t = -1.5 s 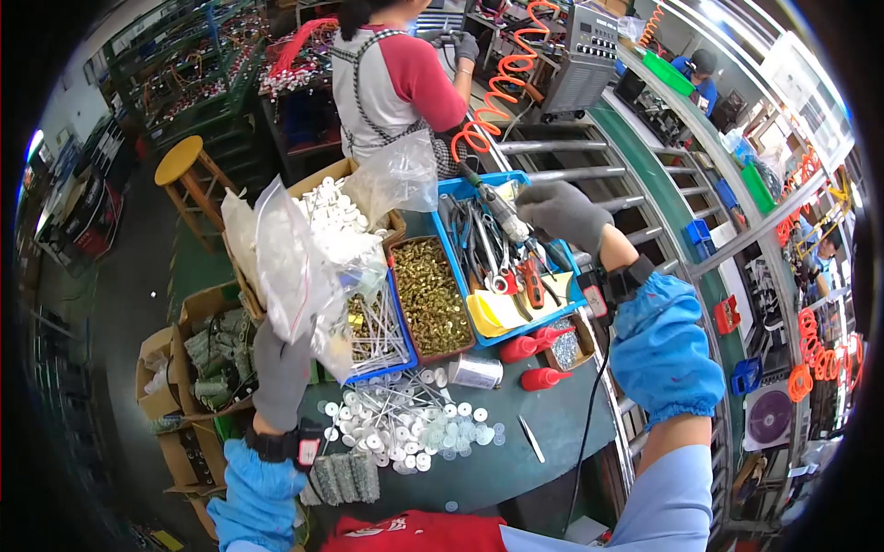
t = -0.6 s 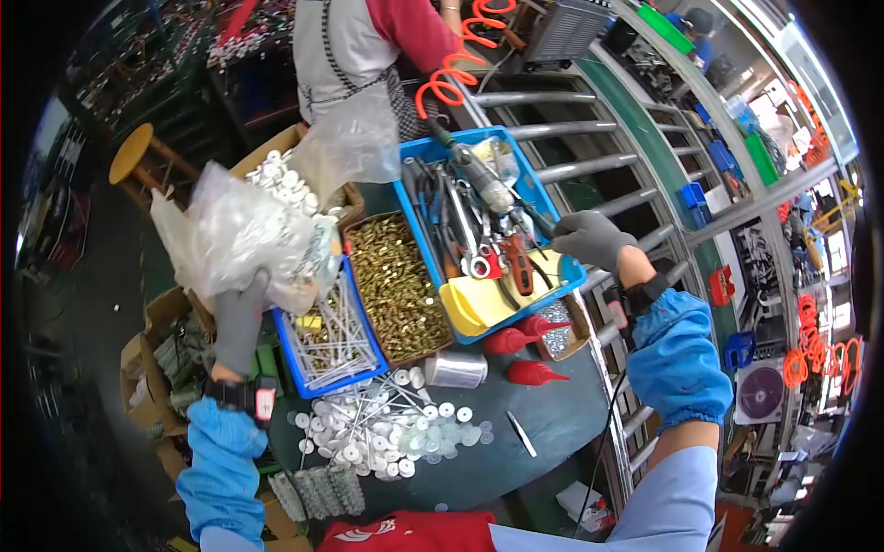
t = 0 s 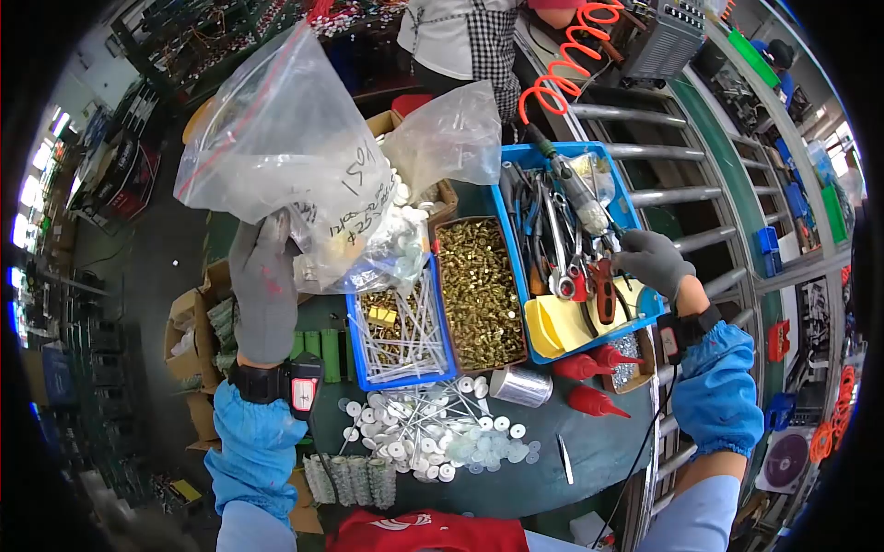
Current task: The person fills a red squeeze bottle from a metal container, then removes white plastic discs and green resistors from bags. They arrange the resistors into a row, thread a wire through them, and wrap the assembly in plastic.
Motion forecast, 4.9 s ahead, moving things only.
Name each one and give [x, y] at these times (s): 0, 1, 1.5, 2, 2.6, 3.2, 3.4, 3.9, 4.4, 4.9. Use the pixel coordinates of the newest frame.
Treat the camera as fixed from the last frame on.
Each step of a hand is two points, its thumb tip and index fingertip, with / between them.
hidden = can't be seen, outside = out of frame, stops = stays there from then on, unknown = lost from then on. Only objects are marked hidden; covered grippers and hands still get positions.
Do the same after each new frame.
clear zip bag with handwriting: [297, 166] [333, 209] stops
silver pneumatic screwdriver with green top: [577, 193] [596, 188] [588, 189] stops
left hand: [277, 224]/[284, 202] [349, 341]/[345, 328] [393, 353]/[392, 341] [382, 364]/[380, 352] [374, 366]/[375, 357] [385, 369]/[381, 359] [388, 373]/[384, 362] [494, 383]/[494, 349] [489, 387]/[486, 355] [464, 391]/[458, 363]
right hand: [617, 259]/[621, 248] [605, 223]/[617, 212] [530, 255]/[544, 243] [574, 222]/[578, 206] [572, 274]/[565, 271] [564, 321]/[539, 296] [563, 318]/[532, 294] [555, 274]/[545, 259] [535, 187]/[544, 202] [550, 217]/[551, 221]

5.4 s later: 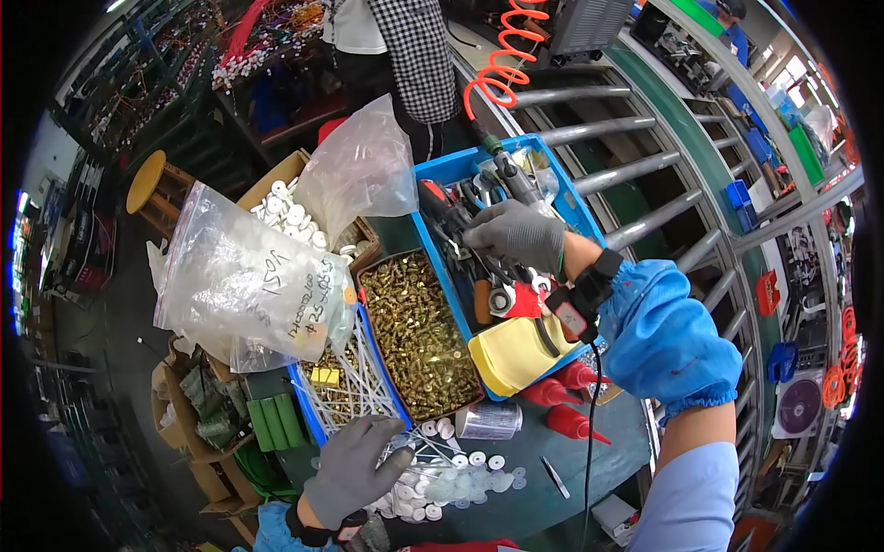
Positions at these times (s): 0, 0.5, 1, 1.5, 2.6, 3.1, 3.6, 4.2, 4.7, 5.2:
left hand: [411, 453]/[400, 427] [400, 459]/[389, 432] [372, 466]/[360, 439] [366, 472]/[355, 446] outside outside outside unknown
right hand: [467, 240]/[462, 245] [498, 300]/[494, 290] [465, 277]/[473, 281] [467, 288]/[482, 297] outside outside unknown

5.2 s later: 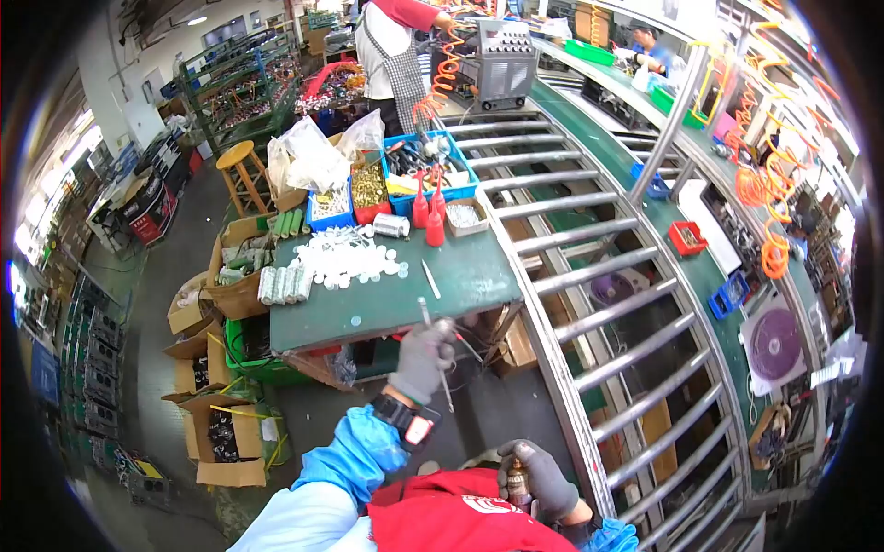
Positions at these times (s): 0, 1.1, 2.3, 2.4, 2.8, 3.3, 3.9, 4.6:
long metal screwdriver bit: [437, 355] [461, 176] [600, 229] [600, 229] [596, 247] [625, 287] [634, 369] [652, 460]
dark pneumatic screwdriver with brass nose: [518, 486] [486, 157] [608, 207] [609, 208] [629, 208] [710, 278] [715, 384] [680, 537]
left hand: [445, 324]/[448, 330] [456, 148]/[471, 154] [604, 208]/[618, 224] [604, 209]/[618, 224] [604, 227]/[604, 246] [639, 274]/[628, 286] [636, 386]/[624, 401] [611, 477]/[605, 485]
right hand: [521, 445]/[501, 455] [499, 262]/[488, 273] [572, 316]/[561, 320] [572, 317]/[562, 321] [579, 320]/[568, 324] [599, 353]/[588, 358] [627, 430]/[597, 427] [586, 529]/[589, 523]

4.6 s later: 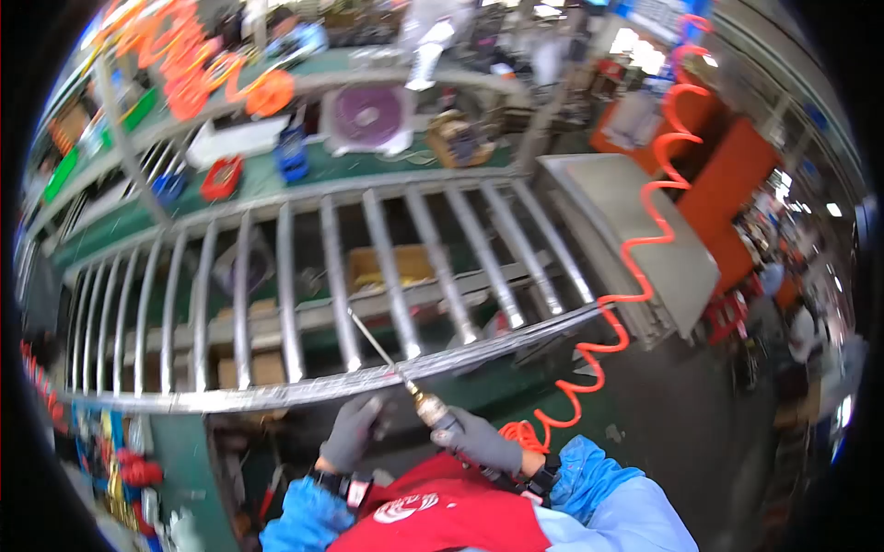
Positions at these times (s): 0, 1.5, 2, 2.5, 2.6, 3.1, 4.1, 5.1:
left hand: [378, 400]/[391, 401] outside outside outside [201, 540]/[201, 543] [110, 506]/[108, 507] [98, 457]/[97, 449] unknown
right hand: [436, 436]/[437, 418] [387, 492]/[377, 481] [262, 523]/[256, 511] [184, 501]/[180, 492] [182, 505]/[176, 497] [95, 421]/[99, 419] [94, 433]/[97, 432] unknown

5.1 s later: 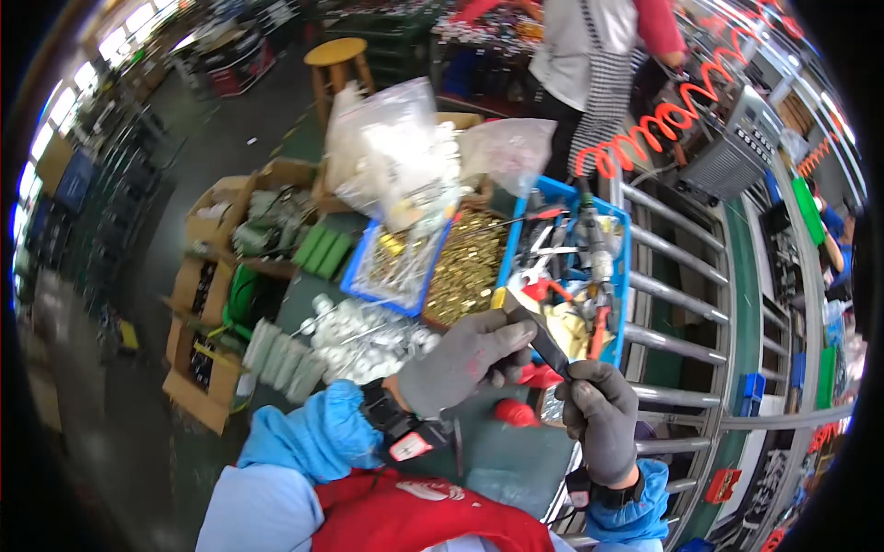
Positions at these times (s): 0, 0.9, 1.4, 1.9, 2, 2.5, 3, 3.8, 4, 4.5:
flat black cutting blade: [539, 335] [349, 448] [343, 441] [337, 453] [339, 454] [342, 452] [345, 449] [349, 475] [323, 473] [306, 456]
red plastic stool: hidden [249, 497] [265, 491] [313, 485] [316, 488] [316, 488] hidden hidden hidden hidden
bubble-wrapped row of green resistors: [285, 362] [285, 362] [285, 362] [285, 362] [285, 362] [287, 389] [293, 429] [297, 440] [303, 426] [289, 423]
left hand: [527, 329]/[527, 354] [274, 505]/[265, 498] [293, 490]/[287, 482] [364, 520]/[362, 514] [324, 503]/[326, 492] [271, 403]/[276, 379] [302, 456]/[297, 431] [294, 465]/[291, 446] [291, 450]/[290, 412] [279, 440]/[273, 423]
right hand: [579, 388]/[570, 369] [346, 453]/[350, 438] [347, 454]/[345, 441] [347, 462]/[346, 445] [347, 462]/[346, 446] [348, 460]/[352, 449] [335, 460]/[343, 443] [337, 484]/[349, 471] [325, 485]/[333, 473] [309, 468]/[314, 457]

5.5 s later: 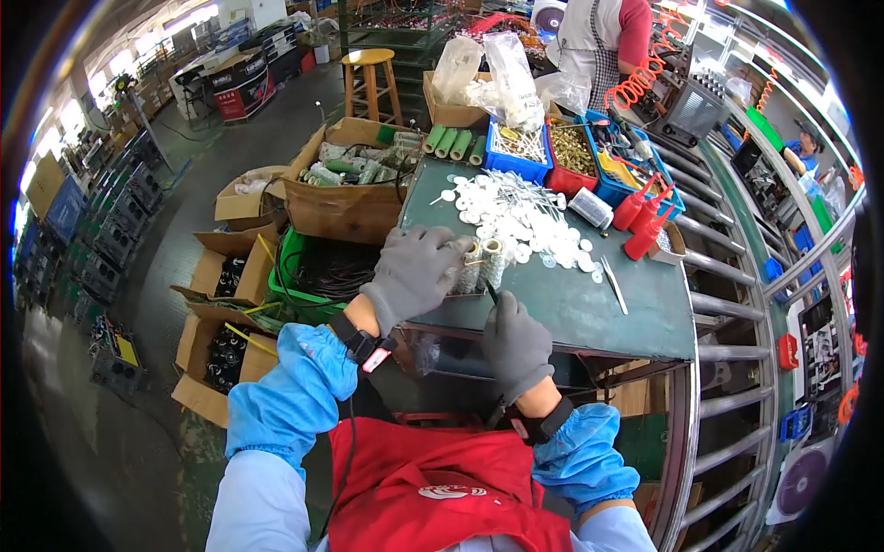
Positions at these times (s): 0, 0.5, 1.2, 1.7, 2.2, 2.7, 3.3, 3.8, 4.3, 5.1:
flat black cutting blade: [493, 294] [483, 298] [458, 296] [462, 300] [460, 330] [475, 314] [472, 294] [445, 314] [428, 304] [446, 307]
bubble-wrapped row of green resistors: [466, 268] [465, 271] [466, 270] [468, 273] [460, 273] [460, 271] [461, 272] [448, 272] stops
left hand: [448, 276]/[466, 244] [431, 280]/[468, 250] [430, 282]/[469, 249] [429, 289]/[469, 253] [430, 283]/[456, 245] [420, 285]/[452, 242] [412, 287]/[443, 242] [391, 296]/[404, 245] [394, 306]/[405, 276] [406, 285]/[427, 267]
right hand: [493, 313]/[501, 302] [484, 322]/[493, 310] [461, 323]/[472, 307] [465, 331]/[474, 317] [472, 344]/[480, 332] [478, 333]/[486, 325] [477, 322]/[487, 314] [442, 336]/[453, 320] [410, 307]/[424, 293] [441, 313]/[446, 305]

